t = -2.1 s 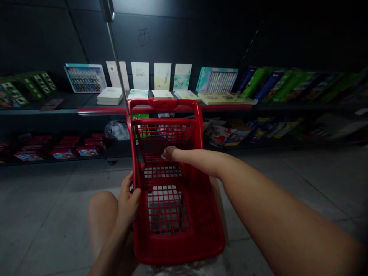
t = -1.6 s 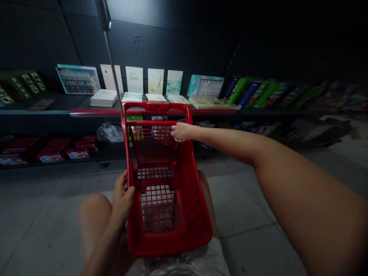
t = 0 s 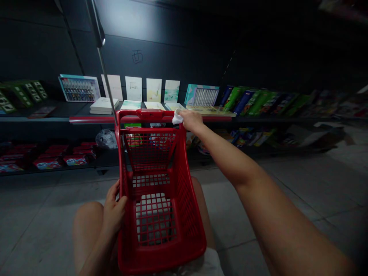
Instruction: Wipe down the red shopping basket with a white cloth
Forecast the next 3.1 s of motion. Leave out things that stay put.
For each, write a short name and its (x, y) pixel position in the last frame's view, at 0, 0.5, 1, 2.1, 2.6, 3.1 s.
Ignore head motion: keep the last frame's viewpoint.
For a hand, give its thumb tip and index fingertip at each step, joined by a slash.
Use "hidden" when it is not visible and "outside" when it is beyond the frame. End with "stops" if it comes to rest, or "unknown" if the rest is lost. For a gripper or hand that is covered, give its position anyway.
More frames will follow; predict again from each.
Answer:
white cloth: hidden (180, 146) (177, 125) (189, 205) (181, 179) (175, 162)
left hand: (125, 196)/(124, 180) (124, 198)/(124, 184) (122, 200)/(121, 184) outside/(201, 261) (205, 265)/(199, 262) (205, 262)/(199, 259)

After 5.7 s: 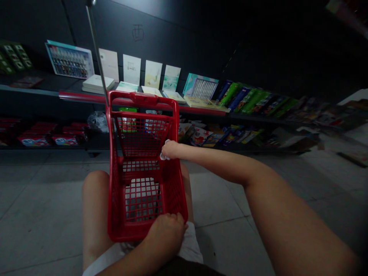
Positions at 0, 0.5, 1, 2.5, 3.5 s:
small red shopping cart: (145, 169) (145, 168) (142, 167) (123, 155) (114, 155)
white cloth: (164, 153) (168, 170) (166, 162) (160, 134) (121, 190)
left hand: (184, 226)/(180, 224) (184, 225)/(180, 225) (179, 225)/(174, 226) (132, 207)/(134, 190) (119, 213)/(120, 198)
right hand: (156, 162)/(156, 158) (171, 168)/(169, 171) (167, 168)/(165, 169) (162, 141)/(159, 132) (128, 199)/(117, 190)

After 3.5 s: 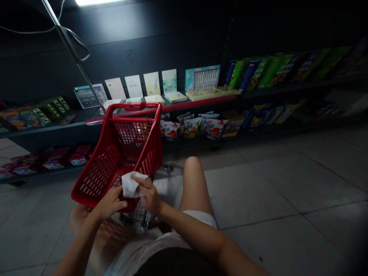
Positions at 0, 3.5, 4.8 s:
white cloth: (132, 184) hidden (166, 121)
left hand: (130, 200)/(134, 192) (148, 151)/(149, 153) (150, 161)/(151, 155)

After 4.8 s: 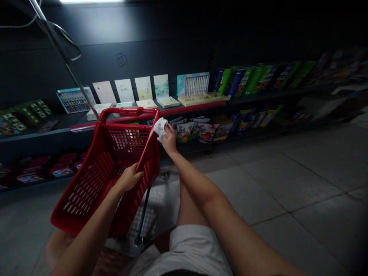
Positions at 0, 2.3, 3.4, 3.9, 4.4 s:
small red shopping cart: (112, 170) (101, 169) (90, 175) (94, 173) (97, 166)
white cloth: (160, 128) (151, 158) (153, 143) (151, 152) (148, 161)
left hand: (144, 172)/(145, 165) (140, 152)/(136, 159) (123, 171)/(124, 175) (118, 183)/(121, 171) (148, 173)/(141, 169)
right hand: (164, 135)/(160, 124) (152, 160)/(152, 152) (160, 151)/(150, 142) (164, 152)/(151, 155) (156, 169)/(146, 165)

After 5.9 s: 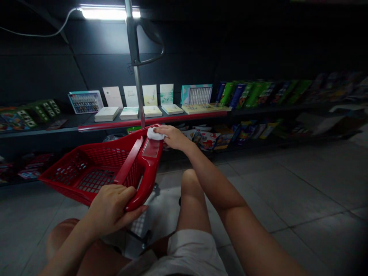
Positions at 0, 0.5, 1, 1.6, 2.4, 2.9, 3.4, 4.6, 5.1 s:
small red shopping cart: (106, 167) (109, 170) (112, 170) (113, 167) (104, 171) (101, 171) hidden (115, 176) (116, 178)
white cloth: (155, 134) (157, 124) (154, 142) (148, 181) (132, 151) (111, 188) (115, 175) (164, 128) (173, 141)
left hand: (143, 205)/(129, 207) (131, 220)/(121, 223) (128, 222)/(122, 221) (131, 217)/(121, 218) (146, 216)/(131, 219) (146, 217)/(133, 217) unknown
right hand: (165, 139)/(151, 137) (165, 128)/(157, 125) unknown

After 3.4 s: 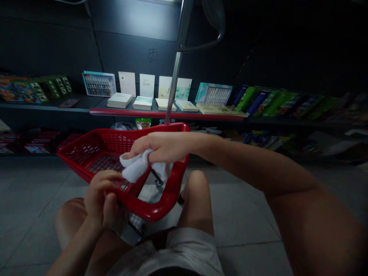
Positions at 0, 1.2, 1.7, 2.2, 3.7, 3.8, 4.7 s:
small red shopping cart: hidden (135, 166) (133, 167) (147, 167) (165, 169) (163, 171) (151, 169)
white cloth: (140, 165) (182, 123) (193, 138) (196, 145) hidden (243, 126) (194, 220)
right hand: (146, 168)/(128, 179) (192, 125)/(180, 124) (202, 136)/(188, 140) (207, 147)/(191, 144) unknown

